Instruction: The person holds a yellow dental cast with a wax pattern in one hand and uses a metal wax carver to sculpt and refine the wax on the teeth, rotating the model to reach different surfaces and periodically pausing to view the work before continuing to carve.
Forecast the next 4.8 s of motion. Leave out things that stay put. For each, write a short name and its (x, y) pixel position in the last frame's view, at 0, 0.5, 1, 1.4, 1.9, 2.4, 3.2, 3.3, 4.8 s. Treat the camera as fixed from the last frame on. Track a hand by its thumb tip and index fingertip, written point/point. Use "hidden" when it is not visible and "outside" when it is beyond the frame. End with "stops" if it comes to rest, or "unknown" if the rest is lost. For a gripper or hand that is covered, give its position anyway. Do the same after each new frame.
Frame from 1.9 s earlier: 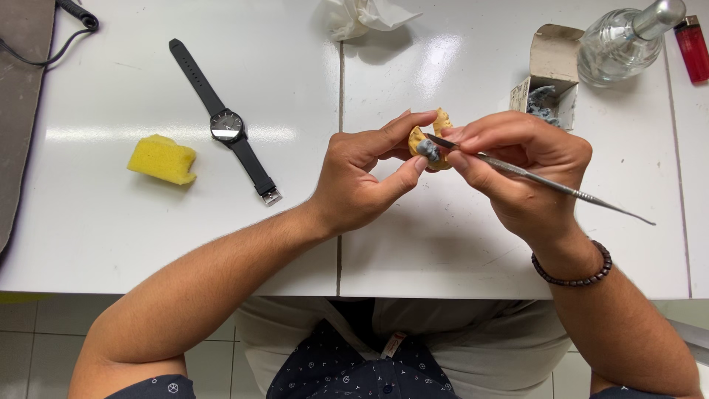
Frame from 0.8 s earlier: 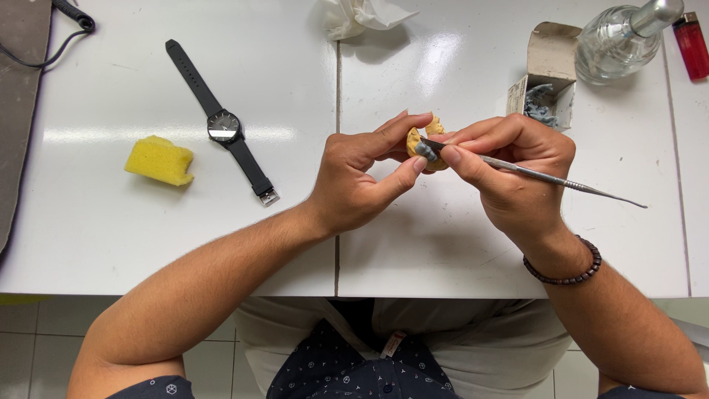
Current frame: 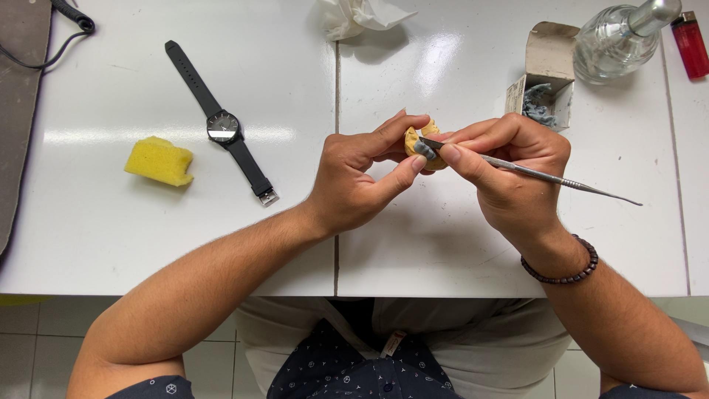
yellow dental cast with blue wax: (424, 147) (462, 145) (461, 160) (463, 175) (457, 164) (458, 170) (454, 176) (454, 180) (469, 178)
metal wax carver: (530, 172) (587, 156) (579, 154) (566, 161) (516, 186) (513, 194) (523, 191) (522, 193) (519, 210)
left hand: (417, 164)/(428, 119) (440, 164)/(456, 128) (438, 177)/(451, 149) (439, 174)/(458, 142) (447, 176)/(455, 150) (450, 182)/(457, 158) (454, 197)/(462, 192) (456, 199)/(466, 198) (464, 194)/(464, 174)
right hand: (452, 147)/(463, 154) (526, 115)/(533, 118) (593, 130)/(536, 134) (543, 125)/(533, 131) (475, 168)/(479, 163) (470, 175)/(478, 180) (498, 170)/(502, 171) (498, 172)/(500, 173) (483, 187)/(491, 191)

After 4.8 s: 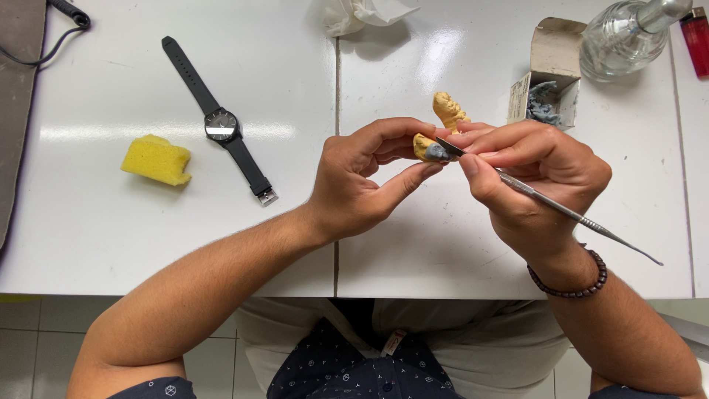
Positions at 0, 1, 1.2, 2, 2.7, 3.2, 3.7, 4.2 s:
yellow dental cast with blue wax: (441, 135) (438, 138) (439, 138) (437, 141) (436, 140) (436, 143) (395, 175) (407, 201)
metal wax carver: (548, 202) (545, 195) (544, 196) (541, 198) (542, 193) (579, 175) (555, 175) (543, 193)
left hand: (432, 170)/(432, 126) (428, 172)/(430, 129) (428, 172)/(431, 130) (428, 173)/(429, 132) (427, 173)/(429, 131) (425, 179)/(428, 149) (404, 202)/(427, 210) (399, 220)/(426, 221)
right hand: (469, 152)/(484, 158) (460, 153)/(476, 170) (461, 152)/(477, 170) (459, 154)/(477, 174) (463, 155)/(477, 167) (519, 127)/(527, 119) (472, 142)/(430, 132) (458, 187)/(418, 174)

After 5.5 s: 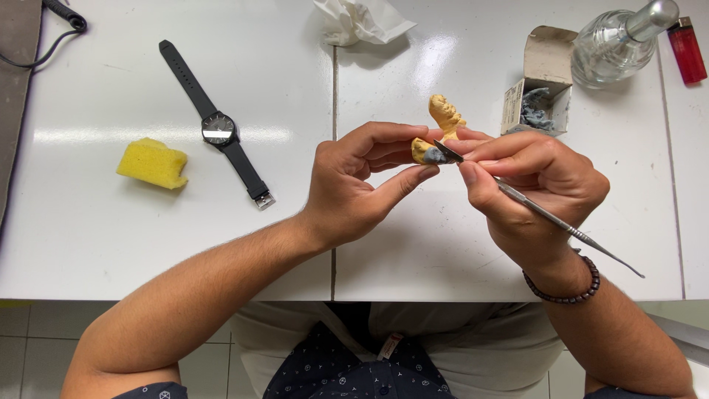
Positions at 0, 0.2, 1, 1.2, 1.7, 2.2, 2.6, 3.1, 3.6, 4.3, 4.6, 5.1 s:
yellow dental cast with blue wax: (441, 135) (440, 136) (440, 136) (440, 136) (439, 136) (439, 135) (438, 135) (437, 136) (436, 137) (456, 150) (446, 143) (450, 140)
metal wax carver: (537, 209) (534, 208) (532, 207) (532, 207) (530, 206) (528, 204) (527, 204) (526, 205) (527, 206) (614, 186) (596, 181) (561, 207)
right hand: (469, 156)/(486, 165) (467, 155)/(483, 167) (464, 156)/(479, 172) (461, 157)/(479, 173) (460, 156)/(476, 170) (462, 156)/(474, 166) (460, 155)/(475, 173) (458, 156)/(471, 172) (457, 158)/(472, 173) (575, 140)/(541, 118) (547, 131)/(536, 126) (480, 148)/(496, 158)

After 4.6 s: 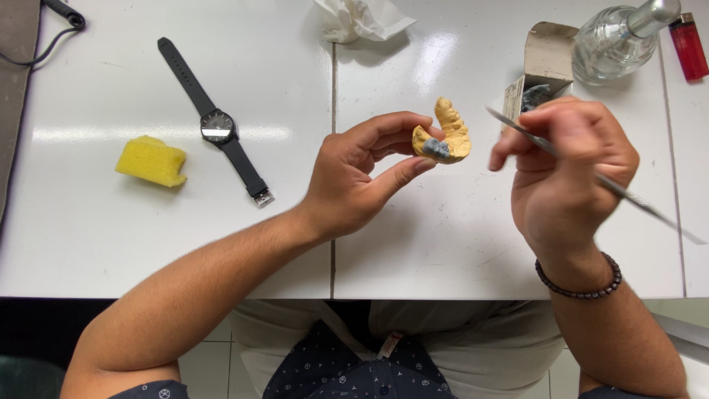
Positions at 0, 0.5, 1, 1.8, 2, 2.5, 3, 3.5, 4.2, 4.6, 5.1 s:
yellow dental cast with blue wax: (445, 140) (449, 137) (443, 137) (441, 136) (442, 137) (441, 137) (429, 134) (432, 133) (443, 144) stops
metal wax carver: (595, 175) (561, 202) (545, 194) (543, 194) (543, 197) (543, 197) (593, 166) (602, 150) (553, 175) (546, 176) (542, 177)
right hand: (546, 126)/(535, 121) (480, 144)/(495, 153) (471, 148)/(484, 161) (466, 150)/(480, 165) (464, 150)/(479, 162) (464, 151)/(477, 166) (527, 113)/(530, 107) (600, 105)/(521, 126) (475, 147)/(488, 149) (469, 148)/(482, 155) (465, 151)/(479, 157)

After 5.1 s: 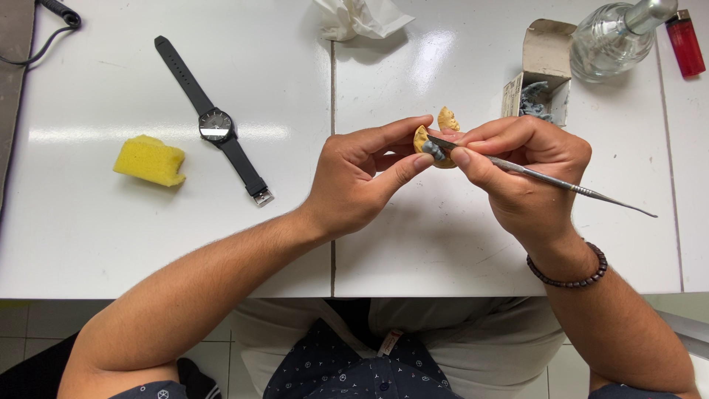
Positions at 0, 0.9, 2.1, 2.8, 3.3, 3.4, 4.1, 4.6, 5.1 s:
yellow dental cast with blue wax: (436, 144) (437, 143) (442, 138) (446, 131) (444, 137) (441, 134) (440, 138) stops
metal wax carver: (541, 176) (540, 178) (551, 167) (588, 150) (547, 168) (542, 173) (544, 181) stops
right hand: (462, 149)/(476, 155) (461, 151)/(476, 159) (476, 145)/(486, 134) (578, 110)/(520, 119) (483, 145)/(492, 132) (474, 146)/(486, 139) (471, 142)/(485, 158) stops

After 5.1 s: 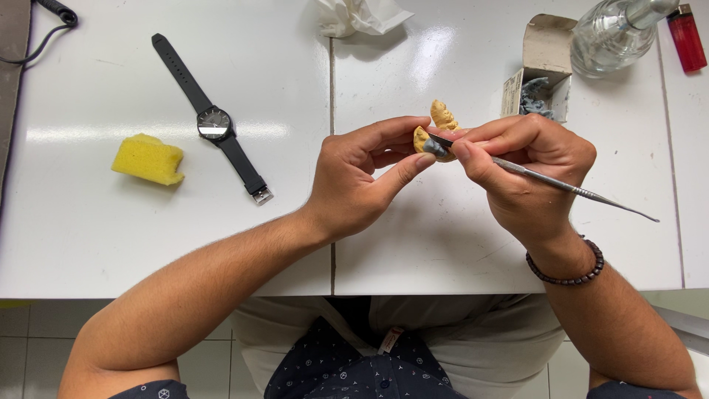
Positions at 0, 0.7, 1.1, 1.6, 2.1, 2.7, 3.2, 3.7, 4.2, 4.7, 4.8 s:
yellow dental cast with blue wax: (435, 136) (435, 145) (434, 144) (445, 133) (441, 132) (439, 132) (440, 132) (440, 132) (428, 144) (429, 123) (429, 124)
metal wax carver: (543, 177) (579, 156) (595, 137) (538, 179) (533, 196) (529, 195) (531, 193) (536, 192) (601, 135) (534, 150) (501, 166)
left hand: (426, 162)/(430, 123) (425, 165)/(425, 129) (424, 157)/(425, 120) (421, 156)/(431, 115) (423, 158)/(430, 119) (422, 157)/(430, 120) (422, 157)/(429, 121) (423, 159)/(430, 121) (424, 154)/(422, 123) (409, 136)/(411, 114) (407, 133)/(411, 116)
right hand: (465, 140)/(481, 155) (511, 118)/(520, 113) (571, 111)/(500, 93) (474, 143)/(488, 139) (465, 141)/(482, 159) (463, 145)/(480, 164) (462, 143)/(478, 162) (463, 146)/(478, 166) (579, 105)/(506, 79) (470, 144)/(487, 118) (442, 150)/(466, 118)

